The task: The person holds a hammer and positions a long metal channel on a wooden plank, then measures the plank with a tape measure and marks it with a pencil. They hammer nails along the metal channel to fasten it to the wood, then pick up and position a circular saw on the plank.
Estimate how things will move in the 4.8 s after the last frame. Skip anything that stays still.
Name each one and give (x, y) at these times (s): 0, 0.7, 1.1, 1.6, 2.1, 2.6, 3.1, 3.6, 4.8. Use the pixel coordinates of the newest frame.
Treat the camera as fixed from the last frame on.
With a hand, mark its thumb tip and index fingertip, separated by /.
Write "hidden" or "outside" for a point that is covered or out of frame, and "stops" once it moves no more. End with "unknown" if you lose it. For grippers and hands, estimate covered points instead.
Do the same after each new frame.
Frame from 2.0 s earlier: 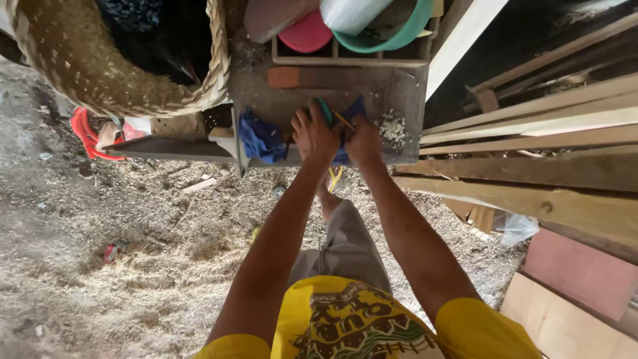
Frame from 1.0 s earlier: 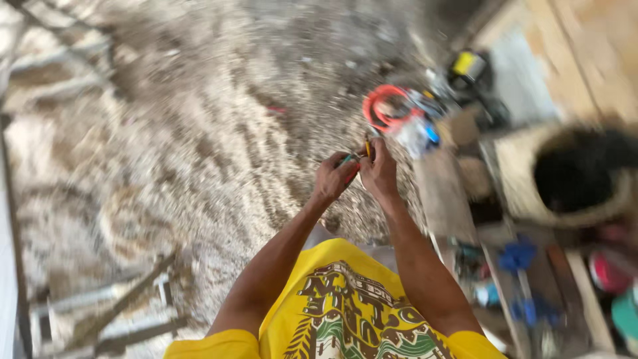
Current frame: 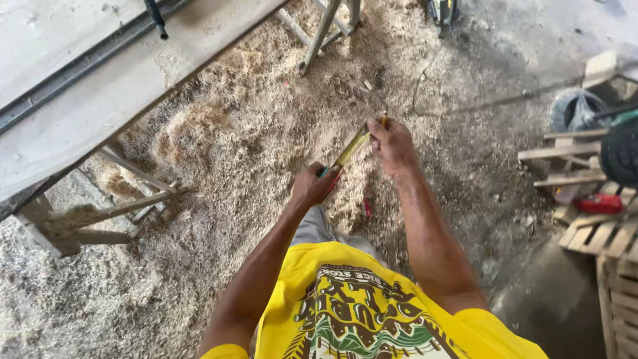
teal and black tape measure: (327, 174) (371, 53) outside outside outside outside outside outside outside
yellow pencil: (385, 121) outside outside outside outside outside outside outside outside
left hand: (337, 169)/(327, 179) (376, 47)/(369, 63) outside/(390, 15) outside outside outside outside outside outside
right hand: (370, 122)/(368, 132) outside outside outside outside outside outside outside outside

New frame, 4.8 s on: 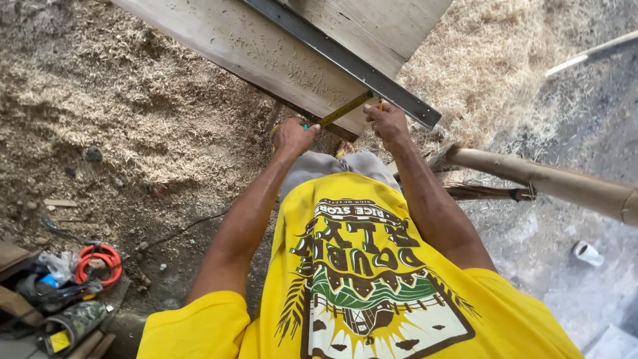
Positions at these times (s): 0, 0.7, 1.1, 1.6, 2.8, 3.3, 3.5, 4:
teal and black tape measure: (304, 128) (290, 128) (289, 124) (298, 124) (302, 120) (307, 122) stops
yellow pencil: (380, 106) (351, 104) (331, 81) (323, 82) (323, 83) stops
left hand: (318, 127)/(301, 127) (296, 123)/(280, 122) (296, 121)/(283, 121) (303, 117)/(291, 123) (304, 117)/(298, 118) (308, 124)/(305, 126) stops
right hand: (367, 107)/(367, 111) (338, 107)/(341, 108) (320, 89)/(322, 63) (316, 94)/(314, 79) (321, 88)/(317, 80) (325, 89)/(320, 80) stops

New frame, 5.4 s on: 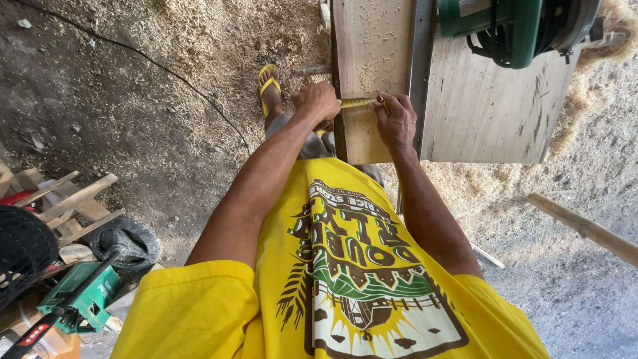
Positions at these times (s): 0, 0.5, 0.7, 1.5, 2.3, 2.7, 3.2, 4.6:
yellow pencil: (384, 104) (385, 104) (385, 104) (387, 123) (382, 114) (382, 114) (382, 112) (374, 116)
right hand: (372, 103)/(381, 94) (373, 103)/(382, 93) (377, 102)/(383, 97) (382, 118)/(388, 120) (381, 105)/(385, 107) (380, 104)/(385, 107) (381, 103)/(386, 104) (372, 106)/(377, 109)

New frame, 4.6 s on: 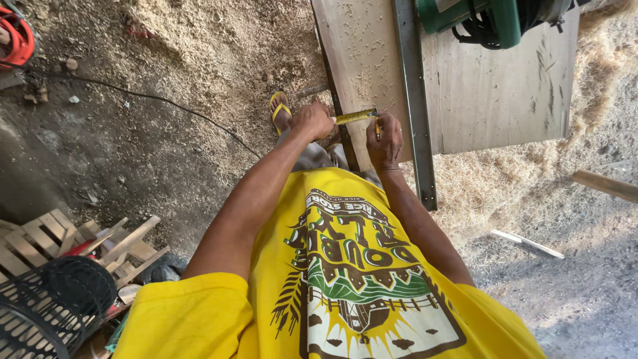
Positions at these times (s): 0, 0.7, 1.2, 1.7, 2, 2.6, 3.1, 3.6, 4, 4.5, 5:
teal and black tape measure: (326, 122) (282, 98) (208, 14) outside outside outside outside outside outside outside outside
yellow pencil: (377, 129) (336, 82) outside outside outside outside outside outside outside outside outside
left hand: (333, 121)/(329, 119) (296, 88)/(291, 91) (218, 2)/(215, 10) outside outside outside outside outside outside outside outside
right hand: (373, 119)/(379, 121) (329, 73)/(333, 71) outside outside outside outside outside outside outside outside outside

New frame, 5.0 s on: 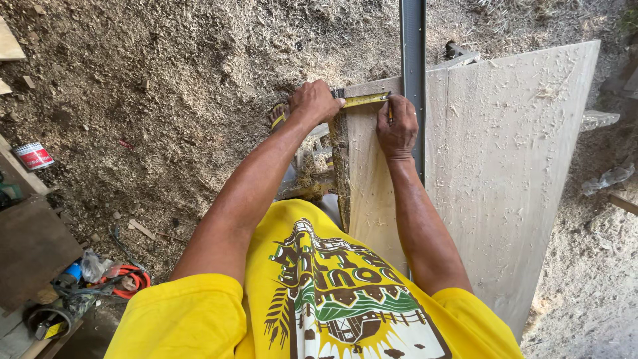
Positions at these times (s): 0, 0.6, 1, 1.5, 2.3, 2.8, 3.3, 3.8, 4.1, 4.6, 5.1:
teal and black tape measure: (329, 103) (328, 104) (328, 103) (328, 102) (329, 103) (329, 103) (329, 101) (330, 139) (340, 175) (375, 246) (453, 283)
yellow pencil: (390, 113) (388, 115) (385, 113) (385, 111) (386, 111) (386, 113) (388, 109) (392, 155) (396, 183) (393, 251) (445, 307)
left hand: (339, 104)/(323, 109) (339, 106)/(321, 107) (339, 106)/(322, 105) (334, 105)/(321, 105) (329, 105)/(323, 104) (329, 106)/(324, 104) (332, 104)/(324, 104) (352, 136)/(336, 127) (369, 160)/(354, 164) (395, 241)/(389, 229) (433, 280)/(456, 273)
right hand: (388, 104)/(391, 97) (387, 106)/(390, 100) (385, 104)/(388, 100) (385, 102)/(387, 102) (385, 103)/(388, 101) (385, 102)/(388, 101) (385, 99)/(388, 96) (386, 139)/(391, 136) (388, 171)/(394, 170) (386, 241)/(392, 236) (436, 290)/(434, 289)

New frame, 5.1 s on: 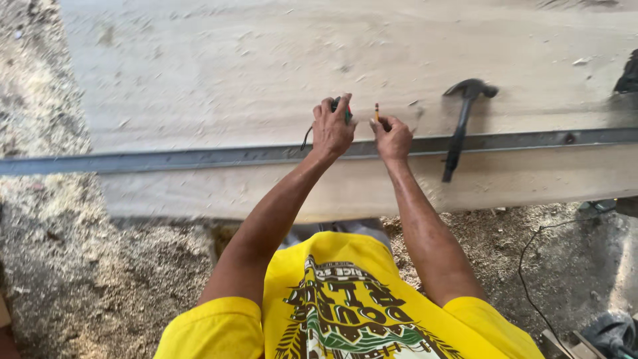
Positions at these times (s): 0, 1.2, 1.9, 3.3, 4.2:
teal and black tape measure: (340, 110) (357, 81) (357, 81) (357, 81) hidden
yellow pencil: (379, 117) (403, 74) (403, 74) (403, 74) hidden
black claw hammer: (462, 126) (451, 142) (467, 197) outside outside
long gray metal channel: (299, 154) (299, 154) (299, 154) (536, 143) (550, 148)
left hand: (355, 123)/(348, 95) (394, 118)/(398, 114) (429, 154)/(442, 149) (636, 163)/outside (628, 159)/(636, 137)
right hand: (372, 118)/(377, 117) (437, 142)/(448, 136) (451, 189)/(461, 187) outside outside

